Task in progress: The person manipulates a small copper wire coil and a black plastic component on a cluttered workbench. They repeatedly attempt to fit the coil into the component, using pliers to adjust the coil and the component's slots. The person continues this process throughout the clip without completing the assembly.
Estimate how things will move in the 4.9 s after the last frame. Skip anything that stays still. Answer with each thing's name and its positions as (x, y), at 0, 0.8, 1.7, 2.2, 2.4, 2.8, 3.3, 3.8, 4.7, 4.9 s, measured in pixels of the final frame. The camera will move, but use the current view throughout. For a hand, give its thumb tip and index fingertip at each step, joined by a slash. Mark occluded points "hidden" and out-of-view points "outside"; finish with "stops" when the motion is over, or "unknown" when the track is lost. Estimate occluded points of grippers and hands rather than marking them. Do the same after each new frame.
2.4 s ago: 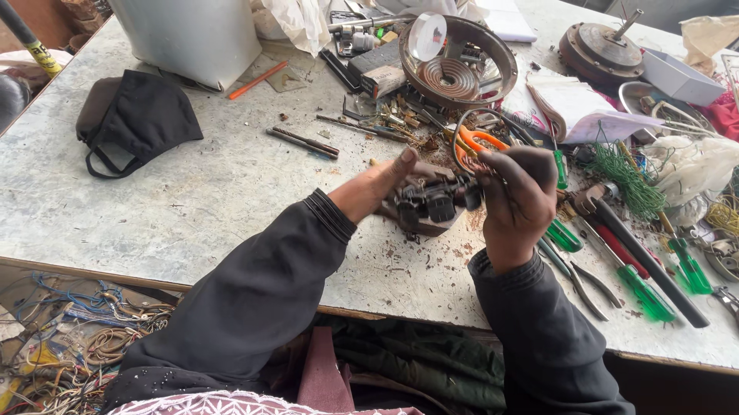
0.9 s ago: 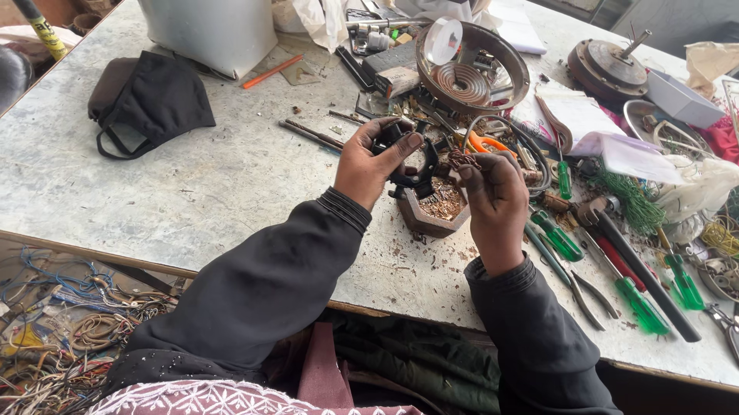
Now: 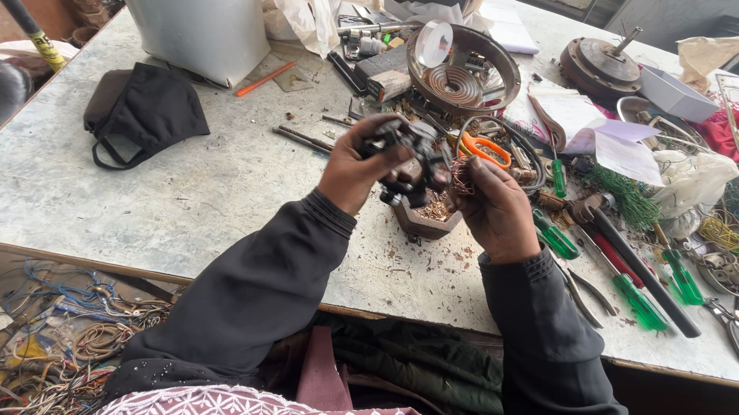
black plastic stator ring: (406, 159) (450, 178) (423, 160) (421, 162) (421, 158) (417, 167) (423, 187) (417, 193) (448, 202) (444, 198)
copper wire coil: (462, 176) (489, 169) (441, 186) (447, 180) (456, 172) (449, 181) (454, 170) (455, 177) (489, 155) (488, 158)
left hand: (406, 153)/(403, 122) (424, 162)/(416, 146) (426, 192)/(419, 132) (414, 182)/(413, 145) (404, 171)/(419, 148) (402, 175)/(418, 160) (416, 220)/(428, 177) (427, 182)/(417, 135) (442, 234)/(453, 198) (449, 226)/(456, 182)
right hand: (479, 164)/(462, 164) (515, 155)/(501, 152) (459, 193)/(449, 170) (462, 190)/(456, 167) (473, 178)/(464, 161) (466, 183)/(462, 154) (464, 182)/(462, 161) (465, 187)/(464, 164) (491, 167)/(504, 153) (490, 171)/(503, 155)

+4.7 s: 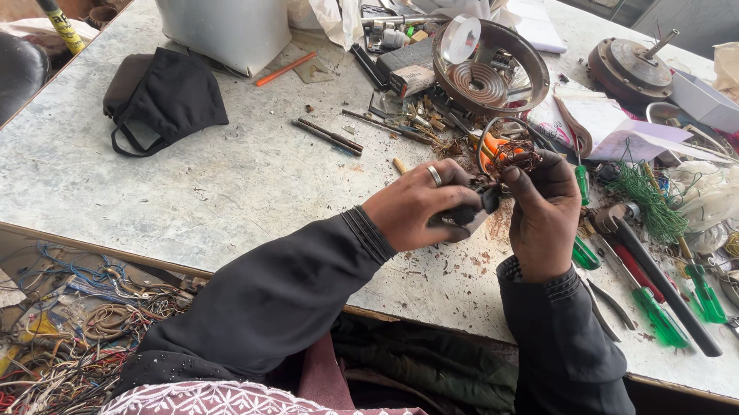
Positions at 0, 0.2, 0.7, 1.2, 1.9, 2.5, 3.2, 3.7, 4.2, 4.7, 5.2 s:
black plastic stator ring: (471, 204) (468, 200) (466, 212) (453, 202) (431, 172) (434, 169) (420, 157) (428, 185) (419, 159) (446, 184) (445, 192)
copper wire coil: (516, 158) (515, 161) (535, 176) (519, 169) (494, 170) (487, 201) (470, 212) (498, 198) (482, 188) (500, 166) (496, 167)
left hand: (462, 237)/(477, 200) (472, 229)/(480, 185) (457, 181)/(468, 187) (456, 187)/(456, 167) (446, 168)/(431, 149) (437, 185)/(439, 147) (431, 156)/(416, 119) (439, 191)/(439, 150) (430, 164)/(415, 126) (451, 202)/(455, 159) (449, 208)/(451, 161)
right hand: (517, 170)/(532, 156) (516, 174)/(532, 159) (531, 189)/(546, 172) (514, 183)/(538, 165) (489, 182)/(511, 159) (509, 168)/(462, 196) (470, 200)/(461, 206) (511, 180)/(493, 184) (498, 192)/(484, 174) (511, 174)/(511, 158) (501, 170)/(508, 141)

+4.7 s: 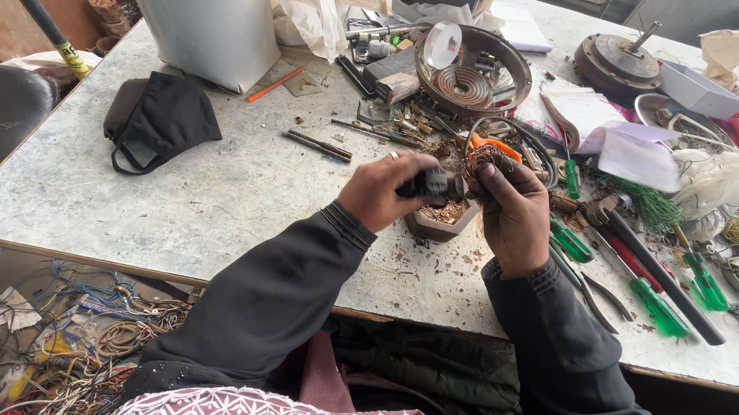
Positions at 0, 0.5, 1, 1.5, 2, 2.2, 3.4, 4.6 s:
black plastic stator ring: (430, 184) (429, 192) (422, 193) (418, 197) (418, 188) (408, 180) (416, 188) (411, 187)
copper wire coil: (482, 164) (480, 165) (466, 160) hidden hidden hidden (457, 171) (456, 199)
left hand: (436, 201)/(436, 160) (434, 207)/(433, 162) (431, 196)/(429, 161) (428, 188)/(428, 162) (423, 173)/(425, 159) (421, 169)/(415, 153) (419, 203)/(430, 163) (414, 167)/(393, 137)
right hand: (493, 171)/(492, 155) (483, 168)/(488, 140) (471, 175)/(487, 129) (461, 190)/(465, 141) (458, 193)/(453, 161) (450, 202)/(452, 190) (461, 179)/(464, 160) (457, 208)/(451, 193)

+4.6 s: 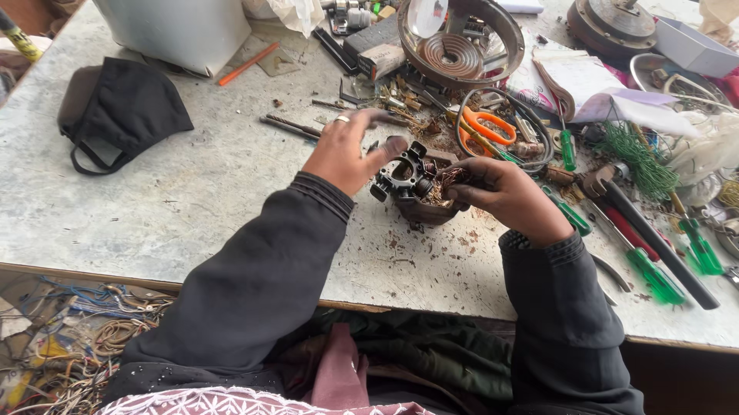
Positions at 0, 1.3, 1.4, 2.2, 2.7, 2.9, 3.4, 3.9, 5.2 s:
black plastic stator ring: (403, 172) (404, 157) (406, 155) (393, 171) (391, 179) (391, 179) (400, 178) (401, 175) (395, 187)
copper wire coil: (450, 181) (442, 198) (441, 205) (440, 206) (436, 195) (452, 202) stops
needle-nose pliers: (605, 272) (605, 272) (605, 272) (605, 272) (605, 272) (605, 272) (605, 272) (602, 257) (453, 200)
left hand: (406, 151)/(382, 118) (427, 161)/(409, 124) (424, 160)/(409, 121) (412, 157)/(400, 140) (403, 150)/(397, 148) (399, 149)/(392, 141) (408, 154)/(404, 143) (406, 152)/(403, 144) (407, 162)/(406, 159)
right hand: (452, 193)/(446, 177) (442, 182)/(426, 190) (439, 184)/(423, 188) (436, 199)/(429, 193) (438, 195)/(441, 180) (447, 182)/(451, 158) (601, 208)/(610, 195) (610, 266)/(602, 243) (478, 205)/(465, 190)

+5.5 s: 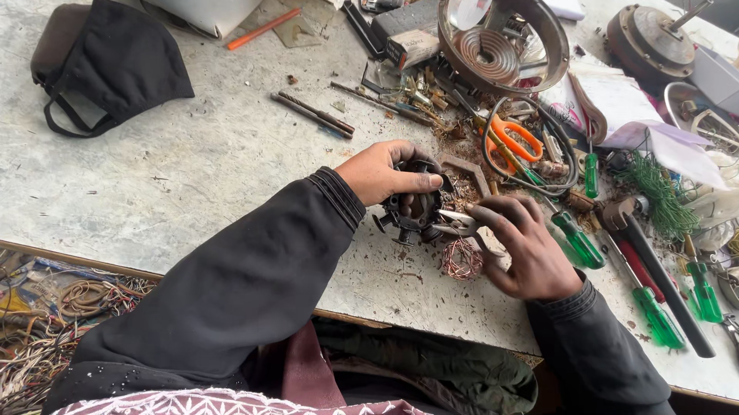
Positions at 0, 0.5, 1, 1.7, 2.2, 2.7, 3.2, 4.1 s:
black plastic stator ring: (413, 204) (412, 198) (410, 190) (411, 184) (391, 135) (401, 147) (403, 161) (428, 168)
copper wire coil: (462, 259) (462, 259) (493, 201) hidden hidden hidden (457, 198) (469, 208)
needle-nose pliers: (471, 226) (476, 216) (475, 215) (491, 219) (489, 232) (645, 263) stops
left hand: (436, 179)/(433, 174) (432, 168)/(430, 169) (441, 174)/(431, 145) (431, 184)/(447, 143) (394, 105)/(397, 90) (404, 111)/(402, 108) (416, 130)/(417, 116) (439, 152)/(430, 116)
right hand: (488, 252)/(474, 209) (495, 225)/(493, 198) (485, 229)/(490, 209) (531, 222)/(495, 228) (510, 229)/(504, 217) (534, 199)/(543, 179) (469, 203)/(461, 182) (460, 225)/(470, 179)

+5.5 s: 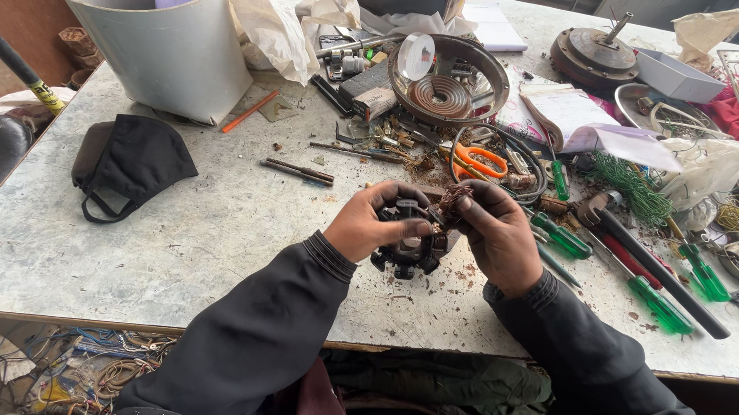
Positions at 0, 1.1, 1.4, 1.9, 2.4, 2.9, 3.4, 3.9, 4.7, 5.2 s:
black plastic stator ring: (408, 239) (381, 191) (386, 196) (411, 219) (418, 223) (393, 197) (402, 196) (411, 205) (391, 187) (404, 214)
copper wire coil: (455, 202) (435, 219) (427, 230) (424, 241) (431, 230) (439, 217) (458, 205) (468, 194) (485, 188) (492, 178)
left hand: (426, 230)/(425, 207) (401, 200)/(386, 163) (404, 211)/(399, 175) (415, 236)/(419, 202) (425, 283)/(420, 164) (407, 236)/(404, 156) (391, 217)/(417, 168) (407, 221)/(430, 182) (396, 195)/(397, 157) (413, 215)/(411, 171)
right hand: (468, 200)/(461, 183) (451, 222)/(437, 204) (443, 233)/(426, 222) (431, 237)/(423, 221) (452, 219)/(452, 200) (447, 229)/(443, 209) (468, 209)/(458, 193) (471, 201)/(472, 181) (483, 190)/(488, 175) (491, 176)/(499, 162)

